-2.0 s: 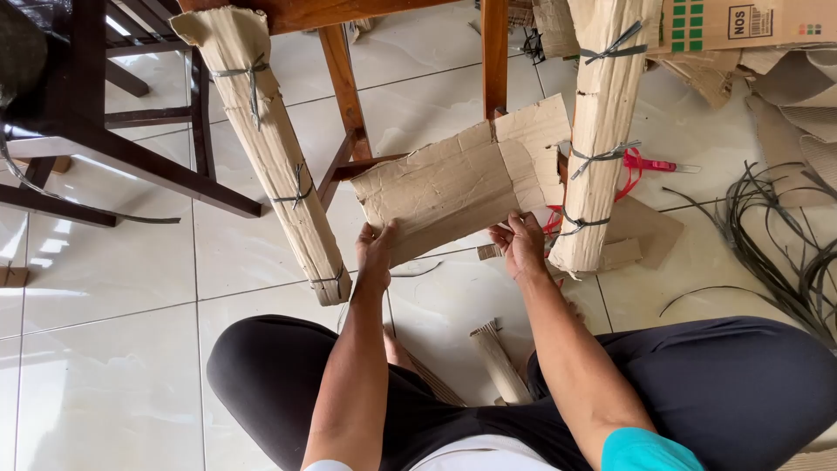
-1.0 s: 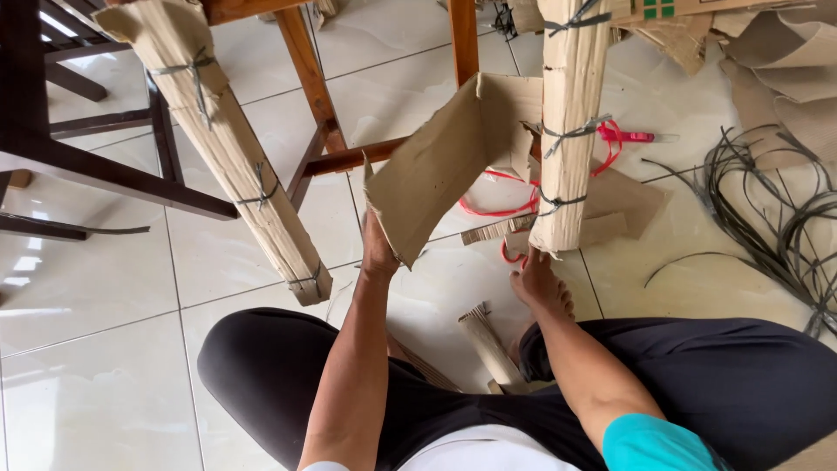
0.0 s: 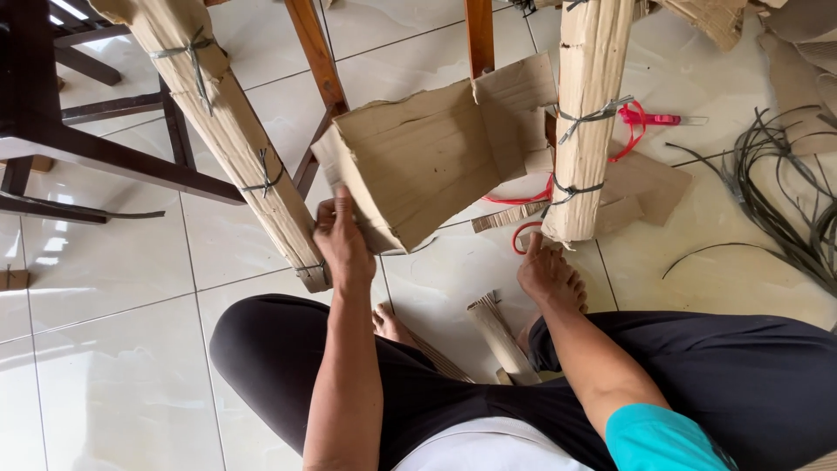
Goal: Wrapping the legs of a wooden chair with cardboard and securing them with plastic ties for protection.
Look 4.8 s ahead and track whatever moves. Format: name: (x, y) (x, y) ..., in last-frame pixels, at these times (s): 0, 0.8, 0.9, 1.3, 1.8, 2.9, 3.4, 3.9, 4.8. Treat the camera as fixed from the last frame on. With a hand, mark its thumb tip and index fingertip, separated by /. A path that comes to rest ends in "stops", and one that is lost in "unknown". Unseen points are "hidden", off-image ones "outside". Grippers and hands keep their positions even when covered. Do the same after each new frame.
creased, torn cardboard sheet: (434, 157) (420, 164) (415, 164) (419, 154) (421, 142) (414, 147) (456, 204) outside (746, 196)
long smooth cardboard strip: (638, 187) (638, 187) (638, 187) (638, 187) (638, 187) (638, 187) (638, 187) (638, 187) (707, 125)
red-handled scissors: (534, 233) (542, 249) stops
left hand: (337, 193)/(345, 208) (348, 190)/(354, 199) (349, 194)/(358, 195) (310, 202)/(338, 198) (325, 185)/(336, 196) (331, 190)/(329, 201) (383, 222)/(374, 225) (436, 228)/(431, 230) (448, 219)/(443, 219)
right hand: (540, 261)/(546, 256) (485, 180)/(494, 185) (485, 182)/(493, 186) (482, 178)/(490, 181) (496, 166)/(491, 179) (492, 170)/(487, 180) (525, 233)/(523, 240) (787, 226)/(756, 228) (730, 161)/(730, 167)

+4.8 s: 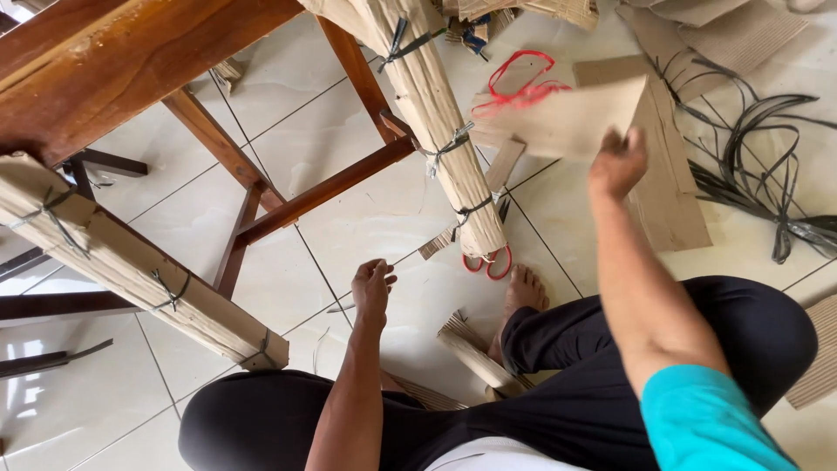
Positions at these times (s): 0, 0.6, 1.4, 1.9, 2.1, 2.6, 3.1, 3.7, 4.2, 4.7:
wooden chair: (255, 92) (255, 92) (219, 110) (225, 106) (234, 98) (247, 69) (216, 78) (139, 127) (200, 124) (183, 152)
long smooth cardboard strip: (562, 120) (565, 54) (535, 81) stops
left hand: (385, 262)/(383, 263) (228, 311)/(200, 310) (217, 318)/(205, 334) (220, 321)/(213, 341) (219, 329)/(217, 346) (211, 338)/(215, 357) (205, 320)/(217, 335) (81, 334)/(48, 267) (60, 367)/(7, 317) (16, 425)/outside
right hand: (617, 132)/(620, 138) (516, 59)/(506, 61) (416, 28)/(372, 110) (416, 37)/(385, 113) (413, 53)/(389, 120) (440, 120)/(412, 151) (312, 255)/(301, 179) (16, 454)/(70, 372) (341, 91)/(358, 104) (337, 121)/(352, 127)

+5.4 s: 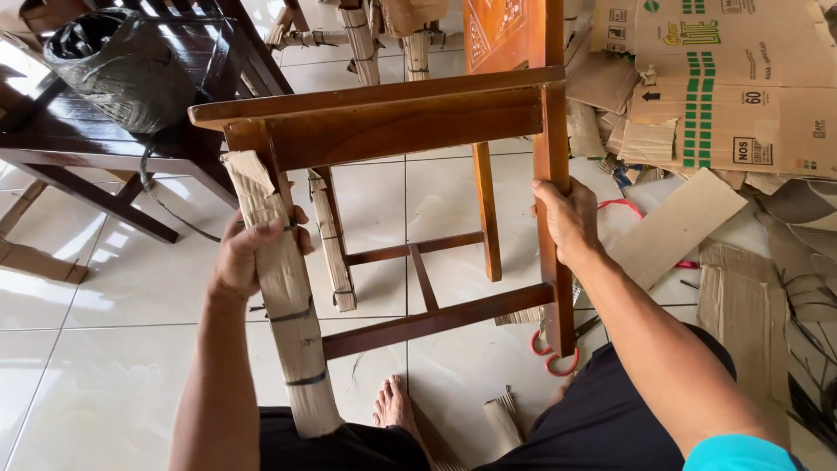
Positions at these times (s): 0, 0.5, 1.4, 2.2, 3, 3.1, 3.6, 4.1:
wooden chair: (399, 150) (394, 149) (388, 175) (399, 146) (424, 117) (428, 112) (442, 120) (446, 131)
left hand: (282, 224)/(285, 204) (266, 172)/(261, 197) (264, 200)/(246, 222) (269, 146)/(255, 170) (307, 99)/(292, 132) (310, 99)/(297, 133) (341, 105)/(315, 130) (364, 161)/(302, 130)
right hand: (531, 183)/(538, 191) (517, 181)/(523, 194) (517, 213)/(523, 209) (520, 190)/(528, 190) (547, 118)/(557, 132) (554, 118)/(562, 136) (575, 136)/(577, 156) (583, 199)/(587, 210)

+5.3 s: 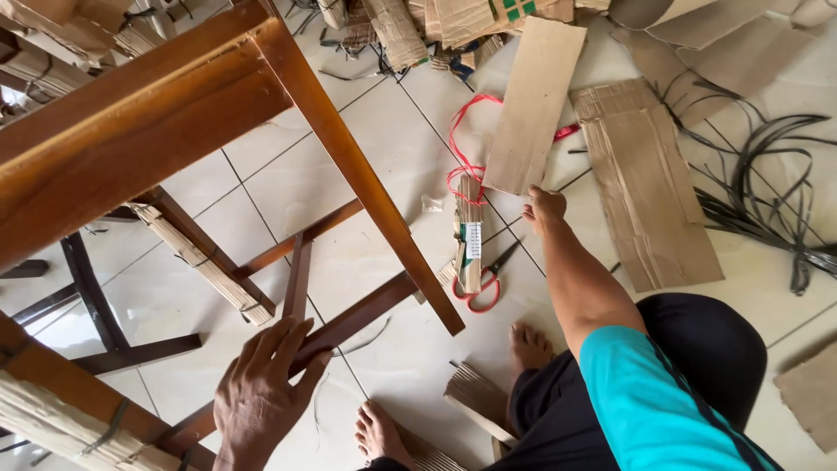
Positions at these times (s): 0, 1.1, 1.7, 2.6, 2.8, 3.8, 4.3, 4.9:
wooden chair: (209, 170) (162, 195) stops
long smooth cardboard strip: (534, 105) (349, 164) (342, 178) (359, 196) (354, 190) (338, 186) (345, 169) (356, 178)
left hand: (327, 354)/(310, 323) (308, 298)/(300, 240) (327, 218)/(347, 235) (350, 218)/(360, 220) (347, 223)/(357, 222) (377, 156)/(296, 94) (382, 161)/(271, 157) (383, 166)/(285, 146)
right hand: (531, 186)/(538, 193) (470, 281)/(475, 279) (408, 310)/(444, 241) (394, 318)/(430, 226) (396, 306)/(424, 220) (385, 302)/(415, 225) (385, 300)/(424, 229) (404, 298)/(424, 225)

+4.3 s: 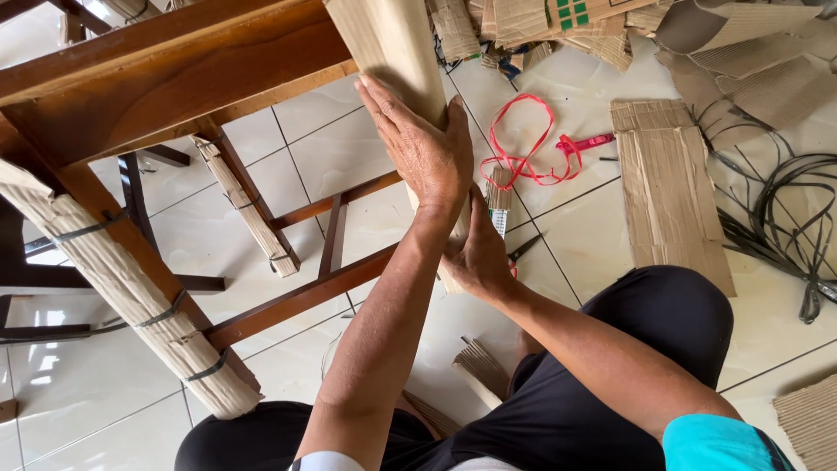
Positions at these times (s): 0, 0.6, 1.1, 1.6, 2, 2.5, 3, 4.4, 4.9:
long smooth cardboard strip: (416, 111) (423, 121) (422, 121) (424, 126) (424, 131) (432, 132) (423, 127) (397, 150) (381, 151)
left hand: (453, 104)/(364, 81) (453, 108)/(374, 78) (453, 111)/(389, 91) (397, 114)/(405, 103) (402, 129)/(446, 158) (405, 125)/(426, 131) (397, 131)/(436, 144) (452, 186)/(444, 176) unknown
right hand: (428, 236)/(472, 181) (447, 234)/(474, 174) (438, 245)/(459, 195) (446, 229)/(447, 220) (436, 235)/(449, 227) (441, 229)/(455, 205) (447, 229)/(452, 214) (449, 133)/(453, 117) (434, 85)/(432, 77)

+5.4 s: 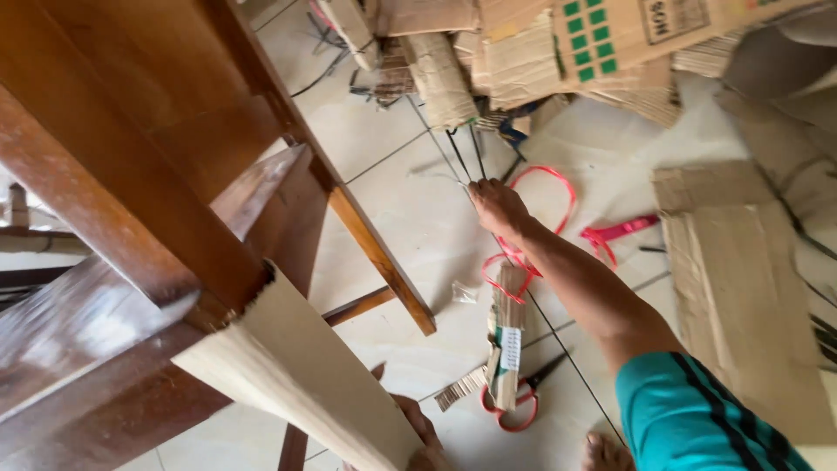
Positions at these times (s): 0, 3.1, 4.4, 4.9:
long smooth cardboard strip: (314, 392) hidden (370, 444) (366, 443)
tangled bunch of black plastic ties: (467, 157) (509, 165) (607, 314) (602, 315)
right hand: (480, 202)/(477, 196) (535, 227)/(536, 222) outside/(782, 444) outside

